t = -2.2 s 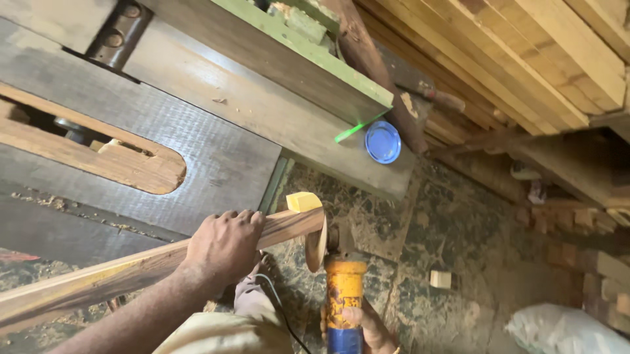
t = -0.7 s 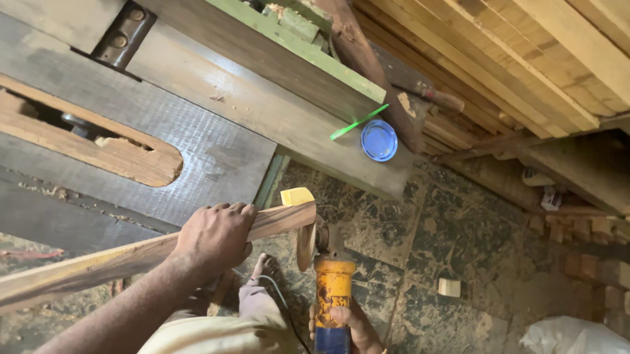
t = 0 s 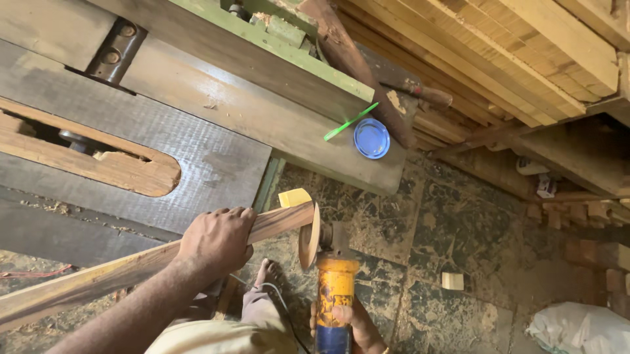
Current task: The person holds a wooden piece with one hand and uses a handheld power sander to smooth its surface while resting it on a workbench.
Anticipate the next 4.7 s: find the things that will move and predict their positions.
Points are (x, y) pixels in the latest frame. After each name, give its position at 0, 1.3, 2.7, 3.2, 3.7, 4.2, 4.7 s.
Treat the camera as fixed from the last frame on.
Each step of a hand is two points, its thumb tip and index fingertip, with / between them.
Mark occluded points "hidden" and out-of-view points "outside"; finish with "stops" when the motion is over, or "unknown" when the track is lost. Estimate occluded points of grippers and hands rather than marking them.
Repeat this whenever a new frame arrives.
long brown wooden piece with yellow end block: (146, 263) (148, 250) (152, 203) (143, 203) (131, 219) (139, 218) (129, 205)
yellow and blue handheld disc sander: (336, 288) (357, 262) (390, 315) (371, 334) (367, 337) (369, 336) (371, 344)
left hand: (246, 246)/(244, 223) (241, 254)/(250, 224) (243, 265)/(251, 193) (228, 255)/(238, 195) (221, 263)/(225, 231) (224, 268)/(234, 213) (228, 255)/(234, 209)
right hand: (338, 309)/(323, 293) (368, 282)/(344, 266) (395, 337)/(376, 322) outside/(351, 333) outside/(351, 337) outside/(351, 337) outside/(353, 342)

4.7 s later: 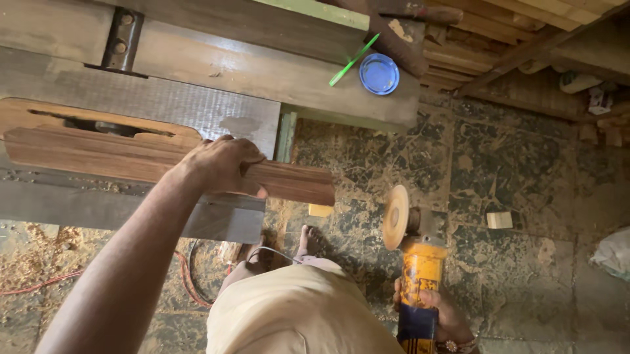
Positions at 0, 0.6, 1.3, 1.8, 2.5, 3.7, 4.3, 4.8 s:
long brown wooden piece with yellow end block: (167, 164) (174, 151) (171, 164) (180, 162) (181, 160) (173, 157) (155, 164) (156, 179)
yellow and blue handheld disc sander: (421, 273) (398, 244) (400, 229) (403, 231) (397, 229) (388, 235) (411, 248) (382, 260)
left hand: (264, 200)/(262, 160) (260, 182)/(254, 159) (270, 193)/(253, 164) (270, 191)/(255, 165) (262, 186)/(258, 162) (262, 185)/(257, 160) (257, 216)/(262, 161) (260, 223)/(262, 169)
right hand: (423, 292)/(403, 275) (406, 256)/(383, 245) (412, 241)/(387, 234) (415, 247)/(390, 239) (407, 244)/(382, 240) (398, 252)/(377, 243) (415, 268)/(396, 254) (372, 284)/(377, 251)

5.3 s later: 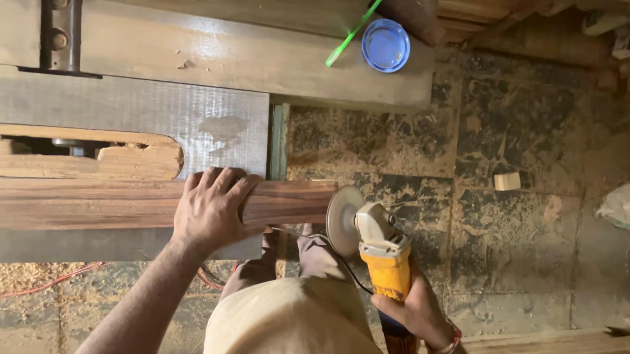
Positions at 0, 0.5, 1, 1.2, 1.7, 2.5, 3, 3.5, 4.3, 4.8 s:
yellow and blue handheld disc sander: (386, 264) (382, 264) (394, 278) (400, 251) (386, 274) (389, 254) (379, 259) (392, 292) (387, 268) (382, 275)
left hand: (263, 230)/(259, 172) (262, 227)/(255, 175) (258, 231)/(256, 171) (258, 229)/(256, 175) (255, 228)/(254, 178) stops
right hand: (375, 294)/(384, 249) (370, 290)/(385, 247) (382, 307)/(397, 264) (385, 278)/(403, 240) (376, 299)/(397, 250) (375, 282)/(391, 245) (369, 286)/(388, 249) (383, 319)/(402, 270) (374, 293)/(392, 253) (375, 296)/(399, 247)

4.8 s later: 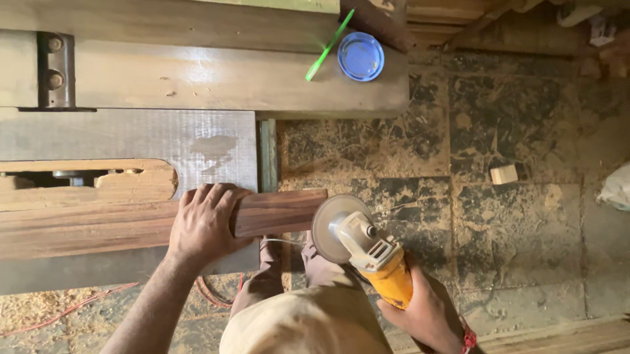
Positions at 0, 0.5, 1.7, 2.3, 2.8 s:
yellow and blue handheld disc sander: (385, 274) (375, 284) (370, 265) (386, 257) (380, 288)
right hand: (379, 297)/(399, 246) (374, 307)/(391, 252) (379, 290)/(392, 245) (374, 284)/(380, 252) (374, 318)/(381, 270)

